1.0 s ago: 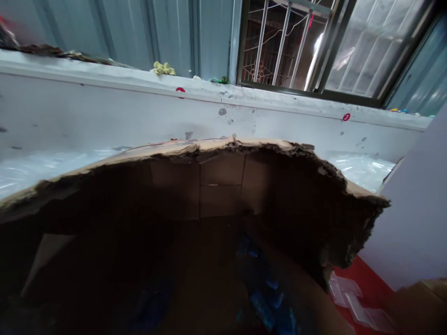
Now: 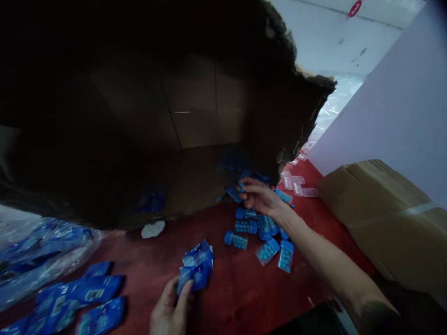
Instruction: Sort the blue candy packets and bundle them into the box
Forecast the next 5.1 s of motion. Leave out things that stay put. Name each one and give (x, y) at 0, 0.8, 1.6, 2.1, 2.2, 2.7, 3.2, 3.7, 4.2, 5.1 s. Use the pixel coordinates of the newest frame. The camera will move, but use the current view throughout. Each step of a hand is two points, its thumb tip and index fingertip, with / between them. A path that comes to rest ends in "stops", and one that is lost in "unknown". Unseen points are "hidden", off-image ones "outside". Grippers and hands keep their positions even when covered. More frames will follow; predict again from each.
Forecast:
clear container of blue candies: (267, 251) (267, 251) (266, 253) (259, 286) (256, 286) (250, 296) (235, 302) (240, 295) (246, 281) (253, 284)
blue container cap: (273, 245) (273, 245) (270, 246) (265, 278) (262, 279) (257, 284) (274, 262) (251, 263) hidden hidden
bunch of blue candy containers: (254, 216) (260, 209) stops
left hand: (191, 279)/(187, 277) (228, 292)/(226, 279) (271, 262)/(270, 262) (266, 294)/(263, 287) (265, 294)/(260, 290) (256, 298)/(254, 301) (240, 297)/(243, 302) (244, 295)/(247, 286) (259, 281)/(258, 272) (246, 280)/(255, 270)
right hand: (245, 189)/(243, 182) (317, 267)/(308, 268) (305, 256)/(291, 254) (271, 271)/(270, 286) (266, 279)/(268, 293) (259, 284)/(260, 298) (271, 260)/(270, 272) (260, 254)/(253, 248) (256, 272)/(245, 253) (294, 233)/(286, 217)

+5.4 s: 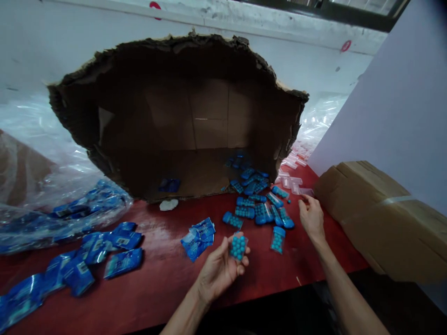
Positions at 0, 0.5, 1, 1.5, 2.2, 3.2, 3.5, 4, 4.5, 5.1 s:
clear container of blue candies: (238, 247) (222, 253) (231, 253) (231, 255) (231, 258) (237, 272) (239, 263) (249, 227) stops
clear container of blue candies: (278, 240) (278, 240) (278, 240) (278, 240) (278, 240) (278, 240) (278, 240) (274, 235) (260, 243) (260, 247)
blue container cap: hidden (238, 240) (237, 241) (238, 242) (234, 245) (239, 255) (241, 250) (252, 224) stops
blue container cap: (279, 231) (279, 231) (279, 231) (279, 231) (279, 231) (279, 231) (279, 231) (273, 227) (261, 235) (262, 237)
left hand: (229, 239)/(241, 236) (220, 247)/(223, 241) (230, 251)/(234, 246) (229, 254)/(234, 241) (228, 253)/(233, 238) (242, 257)/(240, 248) (241, 253)/(241, 240) (253, 236)/(257, 222) (264, 242)/(262, 232) (263, 242)/(262, 241)
right hand: (297, 200)/(296, 195) (239, 233)/(239, 229) (236, 241)/(235, 234) (237, 242)/(236, 237) (225, 283)/(234, 237) (233, 293)/(234, 248) (233, 290)/(241, 239) (274, 231)/(277, 222) (263, 236)/(261, 232) (267, 224)/(264, 231)

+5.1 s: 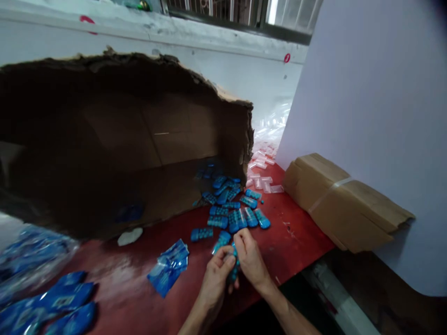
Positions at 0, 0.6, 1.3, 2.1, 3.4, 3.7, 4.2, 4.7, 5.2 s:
clear container of blue candies: (233, 263) (225, 255) (222, 255) (226, 264) (226, 274) (227, 273) (225, 275) (222, 267) (215, 259)
blue container cap: (236, 250) (271, 221) (263, 205) (239, 250) (230, 261) (230, 260) (229, 263) (225, 255) (215, 249)
left hand: (234, 257)/(235, 255) (213, 246)/(228, 240) (218, 249)/(224, 242) (223, 261)/(229, 251) (225, 271)/(227, 253) (225, 269)/(228, 253) (223, 268)/(226, 253) (221, 261)/(221, 246) (208, 260)/(214, 242)
right hand: (237, 236)/(235, 245) (265, 208)/(265, 210) (259, 201)/(259, 204) (233, 241)/(226, 236) (224, 254)/(220, 225) (224, 252)/(220, 225) (222, 255)/(217, 230) (220, 260)/(217, 226) (217, 282)/(211, 241)

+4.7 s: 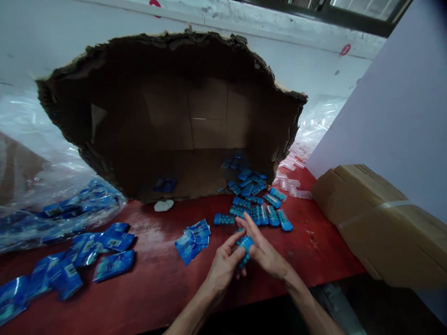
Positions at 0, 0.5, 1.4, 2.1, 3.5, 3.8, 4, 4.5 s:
clear container of blue candies: (244, 252) (235, 244) (244, 244) (253, 243) stops
blue container cap: (247, 242) (236, 235) (248, 233) (257, 234) stops
single blue wrapper sleeve: hidden hidden hidden hidden (194, 255) (196, 254) (192, 259) (195, 264)
left hand: (247, 247)/(244, 233) (235, 242)/(239, 228) (236, 253)/(232, 231) (184, 255)/(186, 241) (178, 266)/(177, 255) (181, 265)/(177, 255) (190, 264)/(188, 256) (194, 266)/(197, 265)
right hand: (250, 245)/(245, 213) (235, 264)/(234, 226) (244, 255)/(247, 229) (212, 265)/(205, 259) (203, 254)/(203, 247) (207, 250)/(204, 250) (206, 255)/(202, 255) (201, 263)/(203, 270)

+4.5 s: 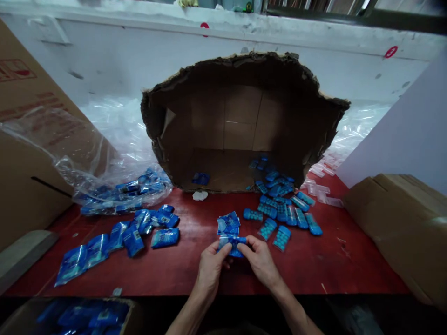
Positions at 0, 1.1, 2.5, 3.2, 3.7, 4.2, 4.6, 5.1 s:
clear container of blue candies: (267, 229) (254, 245) (253, 251) (251, 259) (242, 248) (237, 252) (238, 252) (224, 252)
blue container cap: (271, 223) (264, 248) (264, 256) (261, 263) hidden hidden hidden hidden
single blue wrapper sleeve: (232, 245) (231, 246) (229, 248) (233, 253) (234, 245) (236, 251) (236, 251) (224, 252)
left hand: (232, 245)/(233, 246) (226, 242)/(228, 251) (224, 242)/(226, 252) (229, 246)/(232, 256) (230, 244)/(232, 245) (236, 249)/(239, 247) (240, 256)/(247, 254) (227, 253)/(232, 256)
right hand: (238, 244)/(239, 252) (257, 256)/(251, 235) (258, 263)/(251, 241) (256, 271)/(247, 247) (245, 259)/(239, 239) (246, 262)/(243, 234) (248, 259)/(243, 235) (244, 253)/(238, 239)

